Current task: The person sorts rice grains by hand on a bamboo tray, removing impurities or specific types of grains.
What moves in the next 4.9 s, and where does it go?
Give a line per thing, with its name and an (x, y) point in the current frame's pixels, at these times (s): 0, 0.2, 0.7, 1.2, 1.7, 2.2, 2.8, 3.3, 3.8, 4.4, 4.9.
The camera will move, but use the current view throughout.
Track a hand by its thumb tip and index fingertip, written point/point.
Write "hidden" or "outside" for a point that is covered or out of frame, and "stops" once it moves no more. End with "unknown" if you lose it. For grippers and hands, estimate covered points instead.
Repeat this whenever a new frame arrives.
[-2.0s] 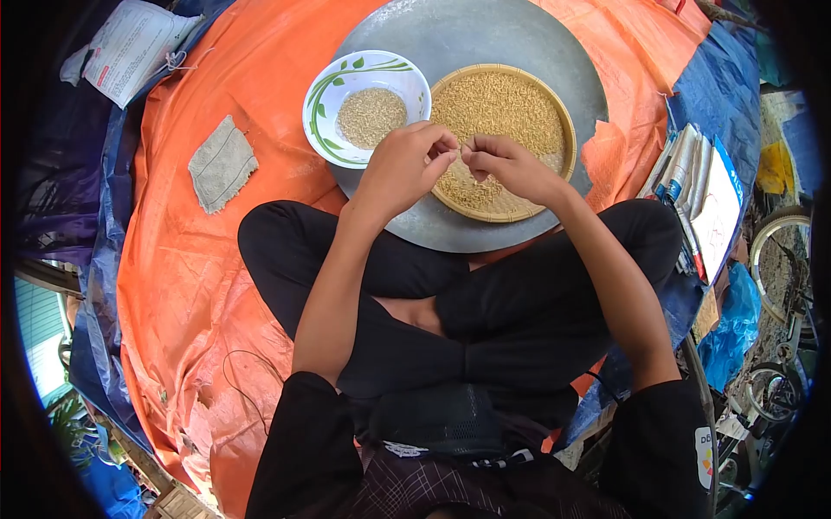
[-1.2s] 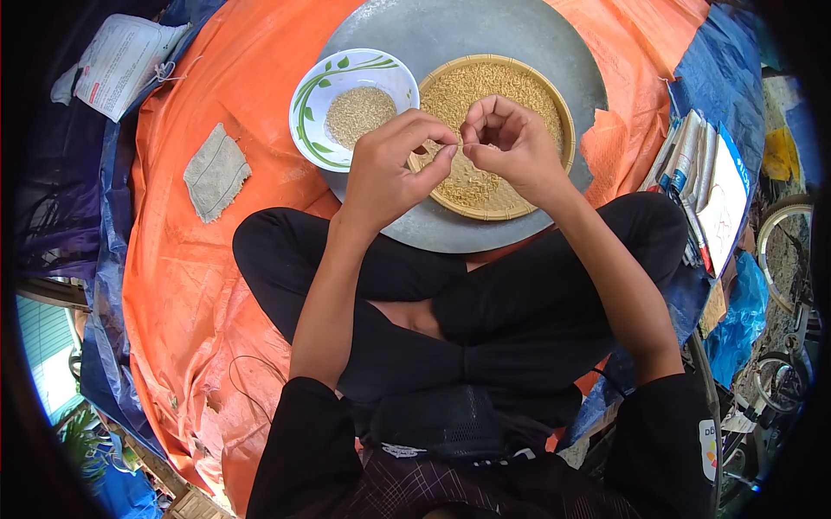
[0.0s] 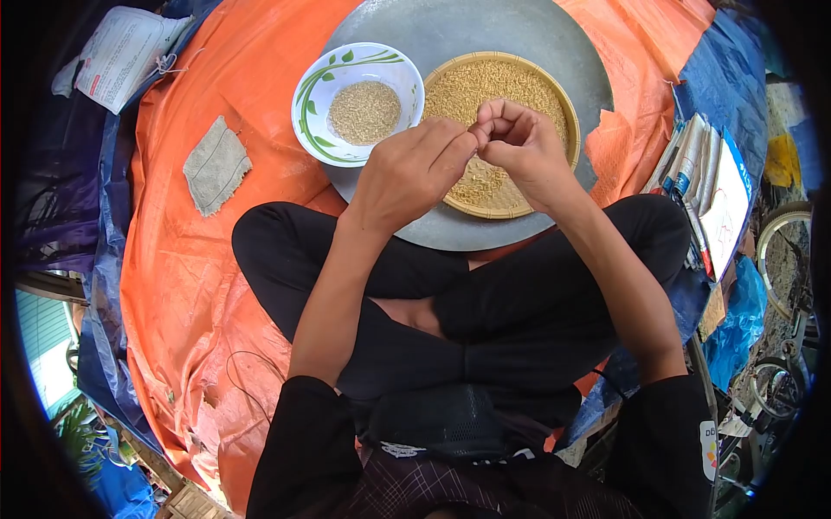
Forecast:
rice grain: (476, 140) (478, 142) (480, 145) (450, 133) hidden hidden hidden (487, 155) hidden hidden hidden
left hand: (464, 150)/(470, 141) (466, 153)/(471, 142) (472, 152)/(468, 145) (448, 137)/(449, 132) (476, 174)/(474, 165) (477, 180)/(474, 171) (477, 184)/(478, 177) (407, 199)/(399, 197) (423, 200)/(410, 195) (448, 170)/(445, 164) (450, 173)/(442, 167)
right hand: (475, 145)/(474, 124) (477, 147)/(474, 126) (477, 145)/(478, 126) (466, 153)/(459, 145) (513, 114)/(445, 127) (505, 118)/(435, 134) (503, 122)/(433, 136) (519, 72)/(430, 90) (406, 79)/(408, 70) (467, 246)/(453, 218) (475, 257)/(471, 229)

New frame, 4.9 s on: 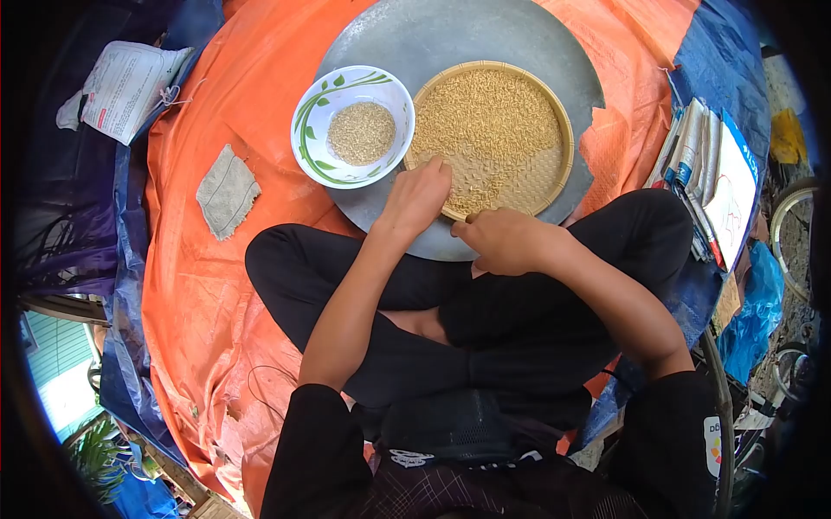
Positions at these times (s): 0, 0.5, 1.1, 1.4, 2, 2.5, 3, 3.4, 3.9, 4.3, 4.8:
left hand: (447, 186)/(439, 181) (453, 166)/(445, 168) (453, 153)/(445, 162) (455, 157)/(445, 160) unknown
right hand: (474, 266)/(470, 239) (490, 215)/(482, 191) (461, 166)/(464, 126) (461, 167)/(466, 127) (459, 169)/(465, 125) (461, 167)/(467, 127) (460, 170)/(470, 132) (458, 174)/(463, 141) (460, 179)/(462, 143) stops

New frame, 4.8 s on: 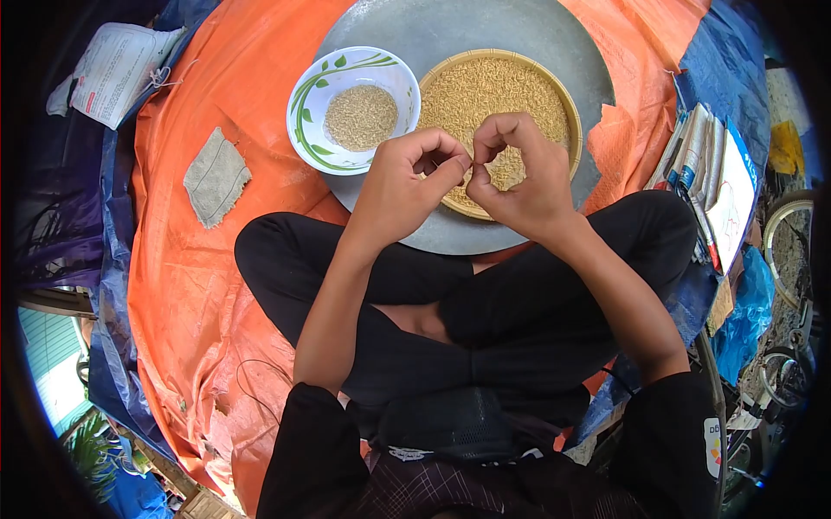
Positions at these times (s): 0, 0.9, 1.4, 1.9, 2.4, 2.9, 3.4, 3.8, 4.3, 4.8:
rice grain: (473, 161) (480, 158) (473, 152) (497, 180) (507, 190) (503, 181) (499, 171) (495, 163) hidden hidden
left hand: (464, 163)/(463, 164) (473, 158)/(473, 159) (470, 153)/(472, 154) (488, 177)/(488, 175) (494, 192)/(499, 185) (493, 197)/(496, 191) (494, 199)/(497, 190) (413, 236)/(408, 233) (446, 195)/(443, 189) (438, 182)/(431, 177)
right hand: (472, 166)/(481, 138) (479, 159)/(488, 136) (492, 157)/(496, 122) (523, 130)/(462, 117) (516, 130)/(452, 122) (512, 134)/(447, 127) (514, 131)/(436, 128) (543, 86)/(446, 88) (390, 42)/(400, 26) (507, 187)/(495, 173)

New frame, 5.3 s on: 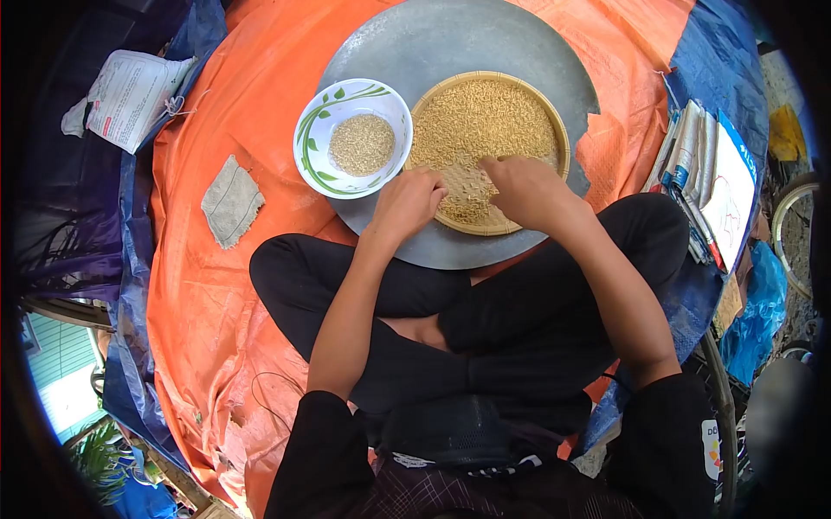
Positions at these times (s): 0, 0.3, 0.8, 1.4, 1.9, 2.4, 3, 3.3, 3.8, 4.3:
rice grain: hidden (450, 172) (452, 171) (451, 179) (451, 181) (447, 183) (441, 195) (433, 184) (446, 190) hidden
left hand: (443, 191)/(437, 189) (448, 177)/(442, 181) (446, 175)/(448, 175) (444, 182)/(443, 180) (445, 183)/(442, 183) (441, 184)/(439, 184) (434, 193)/(438, 205) (425, 182)/(430, 199) (440, 189)/(440, 198) (467, 201)/(467, 197)
right hand: (499, 193)/(493, 176) (485, 178)/(483, 164) (470, 176)/(469, 166) (460, 186)/(463, 174) (462, 183)/(463, 174) (452, 188)/(456, 179) (448, 198)/(447, 191) (445, 204)/(443, 198) (461, 142)/(420, 169) (482, 134)/(420, 153)

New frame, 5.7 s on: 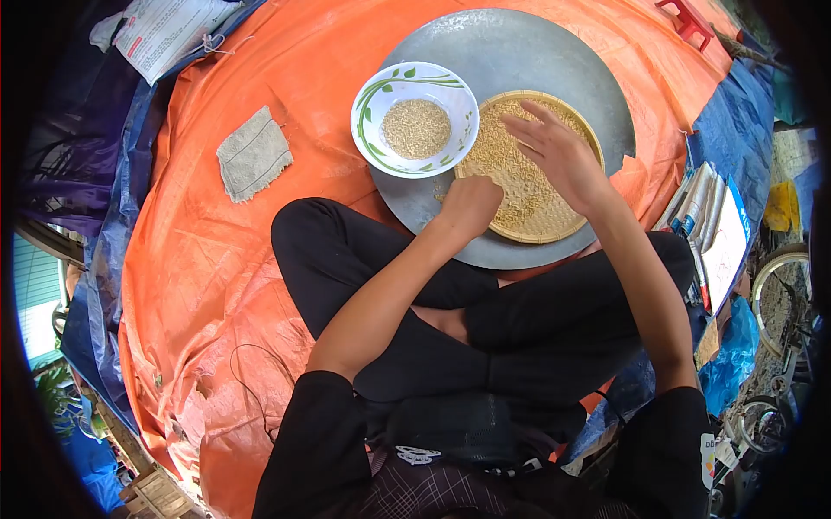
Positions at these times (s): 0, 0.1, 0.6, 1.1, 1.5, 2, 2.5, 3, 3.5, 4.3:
rice grain: hidden hidden (513, 156) (518, 170) (520, 172) hidden hidden hidden hidden hidden
rice grain: hidden hidden hidden hidden hidden hidden (516, 169) (521, 180) stops
left hand: (483, 202)/(483, 202) (484, 200)/(483, 201) (517, 153)/(507, 167) (519, 166)/(509, 174) (520, 174)/(518, 174) (481, 202)/(477, 200) (510, 171)/(510, 170) (511, 181)/(513, 175) (511, 187)/(511, 183) (516, 182)/(513, 179)
right hand: (540, 123)/(519, 105) (555, 142)/(533, 127) (532, 173)/(533, 161) (522, 179)/(522, 171) (524, 175)/(526, 172) (531, 170)/(534, 165) (530, 179)/(530, 168) (529, 187)/(529, 177) stops

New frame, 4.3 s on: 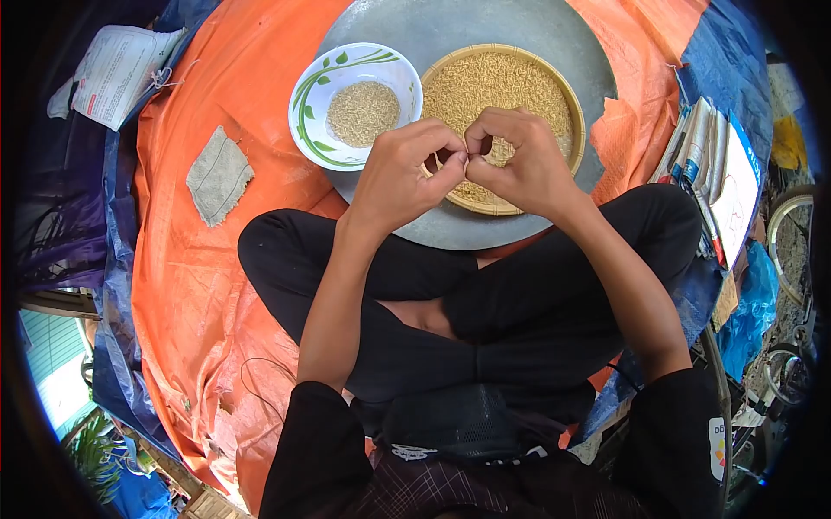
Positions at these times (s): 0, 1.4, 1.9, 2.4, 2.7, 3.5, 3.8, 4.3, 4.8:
rice grain: (467, 156) hidden hidden (481, 139) hidden hidden hidden hidden hidden
left hand: (461, 157)/(458, 154) (484, 185)/(482, 178) (485, 184)/(486, 178) (424, 196)/(413, 193) (457, 182)/(448, 178) (454, 142)/(456, 138) (449, 142)/(450, 140) (453, 151)/(452, 151) (456, 152)/(455, 156)
right hand: (472, 163)/(479, 152) (500, 119)/(433, 124) (504, 119)/(433, 124) (510, 53)/(431, 62) (329, 28)/(334, 31) (484, 138)/(483, 123) (476, 148)/(478, 135) (475, 154)/(478, 143) (477, 155)/(478, 146)

